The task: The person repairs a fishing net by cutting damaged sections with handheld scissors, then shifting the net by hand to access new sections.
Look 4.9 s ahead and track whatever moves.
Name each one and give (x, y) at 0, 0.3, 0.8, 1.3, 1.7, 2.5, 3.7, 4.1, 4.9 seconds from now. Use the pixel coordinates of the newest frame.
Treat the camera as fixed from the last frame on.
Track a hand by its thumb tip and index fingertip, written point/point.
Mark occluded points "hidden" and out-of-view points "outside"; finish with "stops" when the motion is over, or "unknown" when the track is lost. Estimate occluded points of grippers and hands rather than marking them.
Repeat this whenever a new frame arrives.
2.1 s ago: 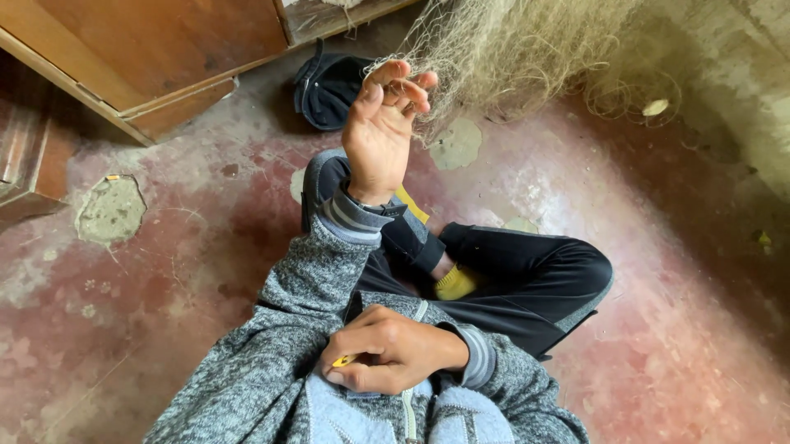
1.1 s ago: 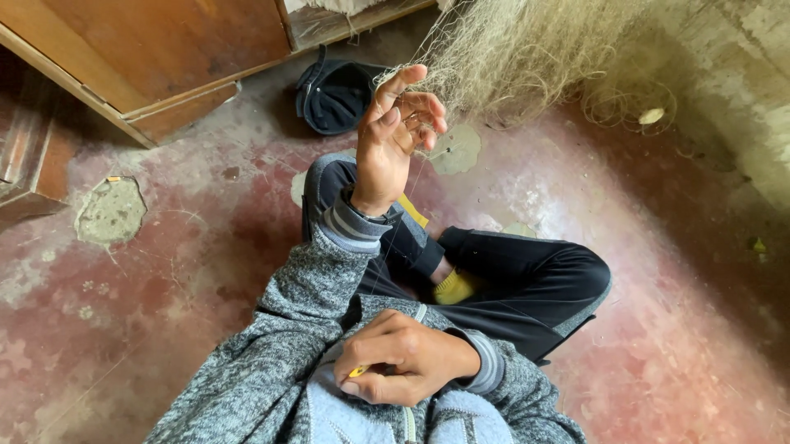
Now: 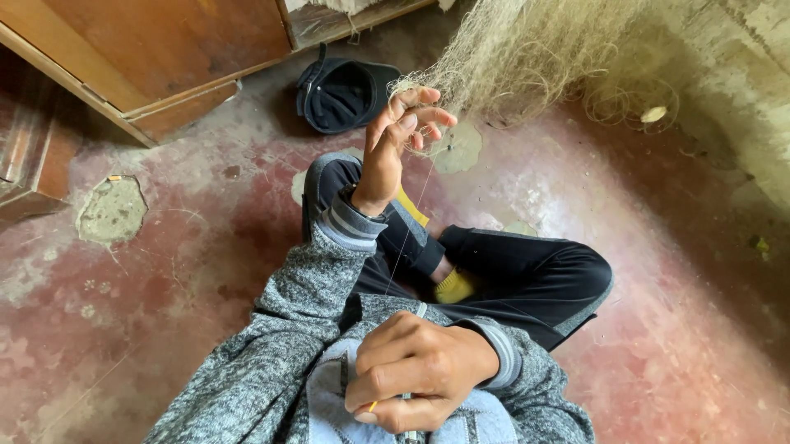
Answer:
yellow netting needle: (372, 406) (324, 336) (363, 296) (397, 261) (507, 132) (475, 103) (478, 119) (464, 131) (499, 124)
left hand: (410, 116)/(436, 102) (436, 125)/(442, 103) (435, 135)/(433, 106) (420, 117)/(427, 106) (422, 115)/(433, 103) (421, 109)/(434, 98) (432, 119)/(445, 105) (431, 120)/(442, 106) (434, 126)/(444, 103)
right hand: (360, 416)/(349, 411) (321, 341)/(318, 334) (277, 324)/(276, 308) (403, 250)/(382, 215) (499, 129)/(496, 126) (485, 100)/(480, 98) (470, 116)/(470, 101) (471, 122)/(462, 116) (482, 114)/(478, 109)

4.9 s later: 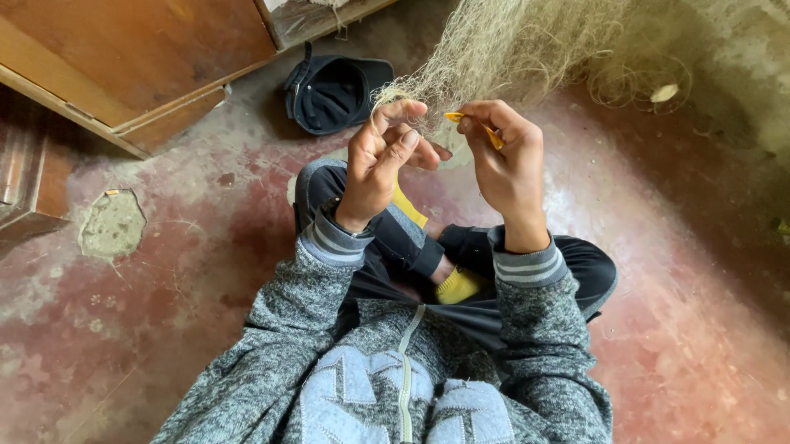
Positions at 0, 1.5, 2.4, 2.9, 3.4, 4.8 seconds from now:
pale nylon fishing net: (496, 52) (495, 57) (503, 60) (502, 56) (504, 51) (480, 51)
yellow netting needle: (480, 127) (460, 184) (492, 151) (484, 141) (459, 134) (477, 283)
left hand: (410, 134)/(420, 108) (404, 136)/(414, 109) (428, 139)/(422, 119) (426, 140)/(421, 119) (428, 143)/(424, 119) (415, 140)/(407, 108)
right hand: (462, 117)/(457, 113) (458, 175)/(445, 172) (488, 145)/(477, 138) (469, 130)/(463, 131) (454, 131)/(448, 107) (480, 273)/(450, 274)

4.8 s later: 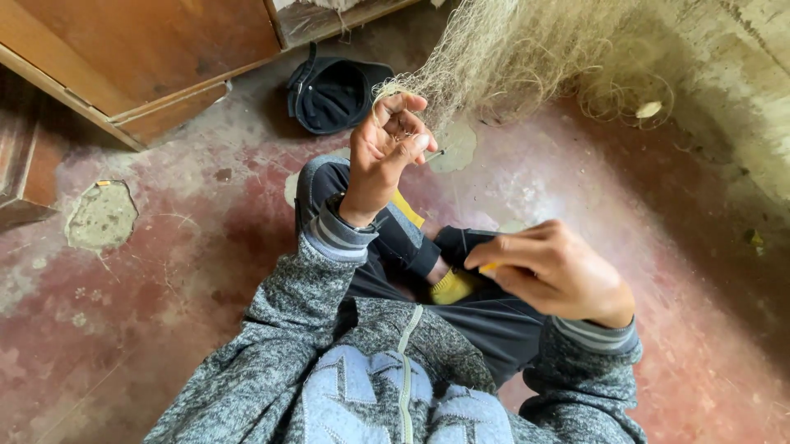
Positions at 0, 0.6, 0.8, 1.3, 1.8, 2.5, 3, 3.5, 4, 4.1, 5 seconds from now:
pale nylon fishing net: (494, 52) (493, 55) (492, 55) (485, 56) (485, 55) (478, 51) (487, 51) (522, 23) (530, 18) (532, 14) (517, 0)
yellow netting needle: (489, 268) (714, 251) (620, 183) (504, 182) (536, 157) (536, 49) (557, 84) (591, 231) (614, 328) (616, 339) (616, 339)
left hand: (428, 134)/(421, 103) (421, 134)/(420, 110) (422, 134)/(420, 110) (423, 126)/(414, 102) (419, 125)/(412, 105) (419, 131)/(415, 118) (419, 127)/(416, 112) (426, 117)/(432, 105) (452, 100)/(456, 93) (455, 98)/(457, 92) (434, 90)/(420, 89)
right hand: (491, 259)/(463, 258) (703, 249)/(680, 251) (613, 168)/(612, 163) (491, 184)/(477, 170) (520, 153)/(514, 150) (553, 52)/(538, 54) (551, 81)/(543, 77) (507, 321)/(512, 320) unknown

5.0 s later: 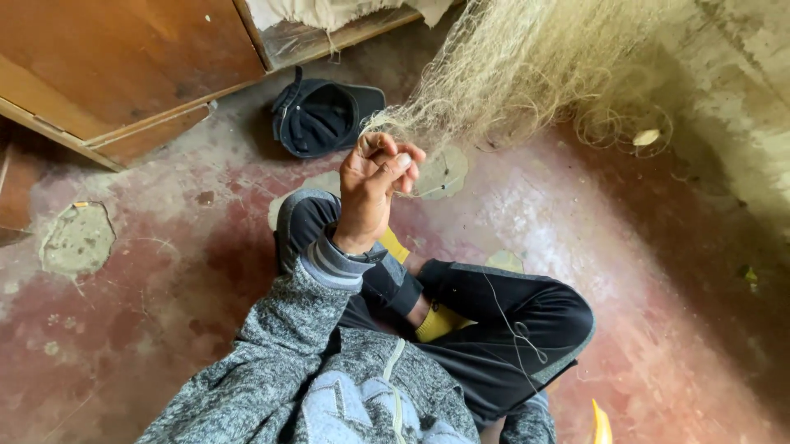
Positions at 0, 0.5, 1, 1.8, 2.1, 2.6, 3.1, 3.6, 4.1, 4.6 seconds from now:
pale nylon fishing net: (496, 67) (504, 67) (492, 68) (488, 71) (504, 75) (509, 80) (504, 86) (506, 83) stops
yellow netting needle: (601, 424) (601, 424) (601, 424) (601, 424) (601, 424) outside (502, 237) (456, 158) (441, 155) (472, 166)
black and green scissors: hidden (643, 269) (461, 197) (655, 289) (585, 353) (583, 361) (579, 373) (572, 400) stops
left hand: (407, 155)/(391, 153) (420, 196)/(412, 193) (412, 200)/(405, 194) (396, 191)/(393, 184) (391, 186)/(393, 179) (384, 180)/(385, 178) (383, 188)/(388, 176) (388, 207)/(389, 189) (381, 211)/(383, 195) (376, 213)/(382, 197)
right hand: (558, 350)/(571, 343) (597, 280)/(635, 265) (462, 216)/(468, 184) (610, 297)/(633, 288) (597, 346)/(603, 346) outside (503, 249)/(504, 238) (468, 163)/(460, 153) (453, 153)/(442, 152) (454, 169)/(448, 165)

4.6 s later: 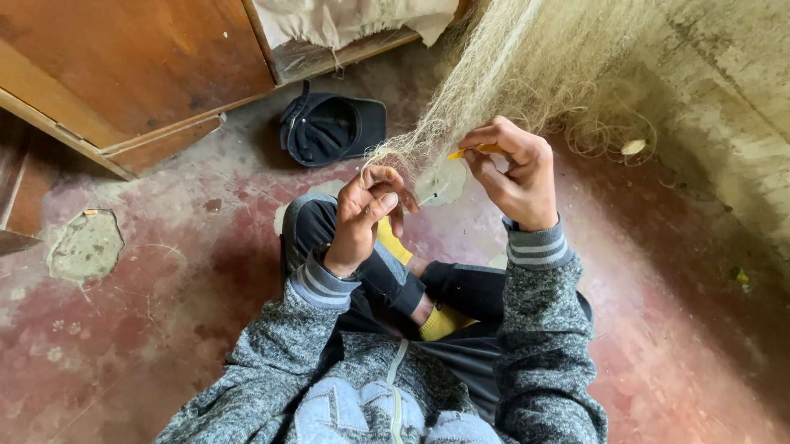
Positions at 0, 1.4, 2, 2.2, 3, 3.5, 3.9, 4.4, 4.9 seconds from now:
pale nylon fishing net: (506, 72) (516, 86) (511, 88) (508, 88) (506, 88) (506, 91) (508, 91) (503, 87) (502, 87)
yellow netting needle: (481, 149) (250, 376) (474, 193) (467, 194) (458, 192) (457, 172) (458, 175) (506, 218) (471, 262)
left hand: (393, 196)/(398, 182) (405, 199)/(407, 206) (398, 188)/(402, 194) (399, 187)/(400, 193) (400, 191)/(401, 198) (398, 190)/(402, 195) (399, 191)/(401, 195) (395, 191)/(399, 195) (386, 179)/(391, 188)
right hand: (465, 152)/(460, 147) (274, 366)/(245, 360) (470, 186)/(463, 168) (463, 185)/(453, 170) (458, 187)/(445, 173) (463, 176)/(463, 154) (463, 176)/(466, 160) (497, 205)/(492, 194) (465, 263)/(459, 247)

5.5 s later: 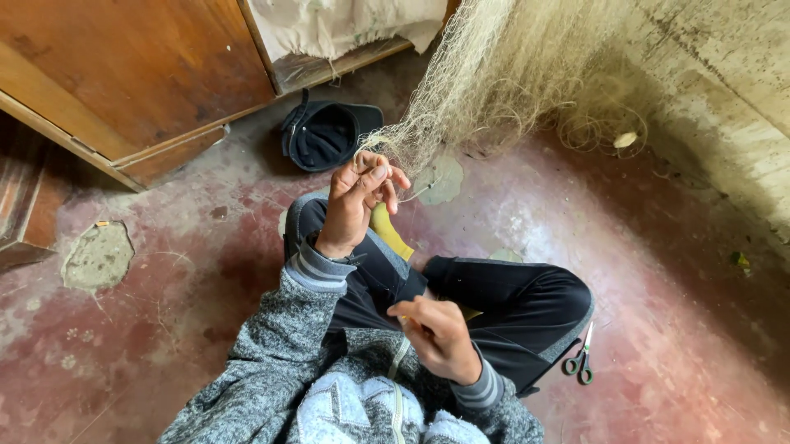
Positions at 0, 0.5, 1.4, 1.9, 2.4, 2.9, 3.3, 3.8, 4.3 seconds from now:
yellow netting needle: (404, 319) (416, 328) (437, 342) (425, 379) (415, 389) (494, 333) (669, 251) (623, 238) (465, 186)
left hand: (382, 168)/(384, 177) (383, 170)/(385, 179) (396, 178)/(384, 175) (399, 168)/(390, 174) (398, 171)/(389, 176) (388, 163)/(381, 166) (394, 164)/(391, 167) (398, 166)/(393, 165) (402, 158)/(410, 159)
right hand: (403, 314)/(391, 313) (392, 335)/(376, 334) (431, 341)/(415, 346) (426, 374)/(409, 382) (417, 381)/(401, 387) (495, 340)/(479, 337) (656, 252)/(645, 234) (618, 240)/(607, 222) (453, 189)/(443, 167)

